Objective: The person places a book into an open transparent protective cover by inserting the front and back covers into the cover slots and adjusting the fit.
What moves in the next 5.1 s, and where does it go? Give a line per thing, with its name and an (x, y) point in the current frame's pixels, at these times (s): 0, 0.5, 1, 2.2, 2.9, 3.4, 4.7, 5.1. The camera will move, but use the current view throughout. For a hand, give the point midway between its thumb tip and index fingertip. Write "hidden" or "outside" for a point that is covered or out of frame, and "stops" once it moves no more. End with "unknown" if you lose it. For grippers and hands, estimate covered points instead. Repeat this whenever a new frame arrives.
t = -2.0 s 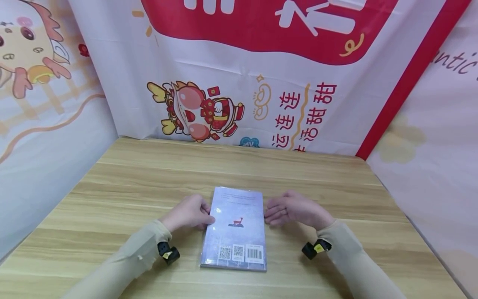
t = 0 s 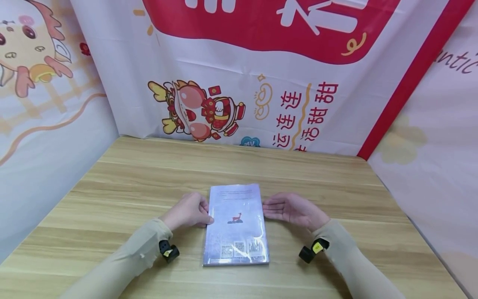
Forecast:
blue deer book in clear protective cover: (236, 223) (236, 223) (235, 224) (237, 225) (240, 220) (243, 209) (246, 201) (244, 202)
left hand: (206, 219) (206, 219) (207, 219) (208, 219) (212, 213) (220, 203) (220, 190) (219, 188)
right hand: (265, 200) (260, 203) (256, 208) (255, 213) (257, 206) (260, 197) (264, 185) (263, 185)

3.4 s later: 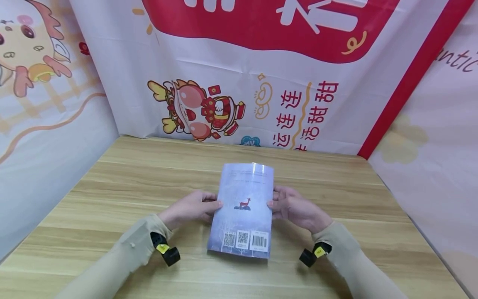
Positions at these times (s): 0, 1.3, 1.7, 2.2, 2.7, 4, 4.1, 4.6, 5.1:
blue deer book in clear protective cover: (243, 208) (246, 200) (244, 202) (242, 203) (240, 191) (240, 184) (240, 184) (241, 184) (243, 177)
left hand: (220, 203) (220, 190) (219, 188) (217, 185) (231, 198) (227, 199) (227, 199) (228, 199) (222, 190)
right hand: (260, 197) (265, 184) (264, 185) (262, 184) (262, 183) (257, 186) (257, 186) (257, 185) (258, 181)

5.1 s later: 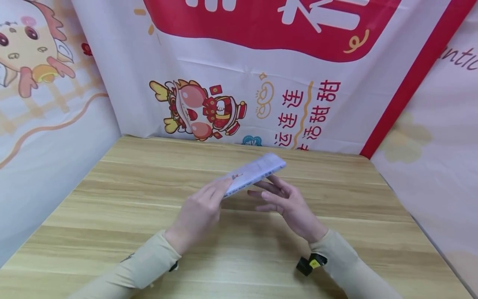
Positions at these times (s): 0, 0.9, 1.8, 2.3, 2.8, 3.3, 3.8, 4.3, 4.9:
blue deer book in clear protective cover: (245, 176) (244, 176) (249, 175) (249, 180) (247, 182) (246, 186) (247, 190) stops

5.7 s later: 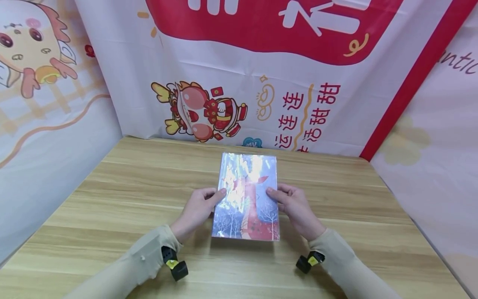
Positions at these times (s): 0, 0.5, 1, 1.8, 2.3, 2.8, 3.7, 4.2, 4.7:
blue deer book in clear protective cover: (247, 195) (248, 198) (248, 199) (247, 203) (247, 205) (248, 206) (245, 207) (245, 208) hidden
left hand: (222, 195) (222, 195) (222, 196) (221, 200) (221, 205) (221, 206) (219, 205) (222, 208) unknown
right hand: (263, 189) (264, 192) (266, 194) (266, 197) (267, 198) (268, 197) (265, 201) (265, 202) unknown

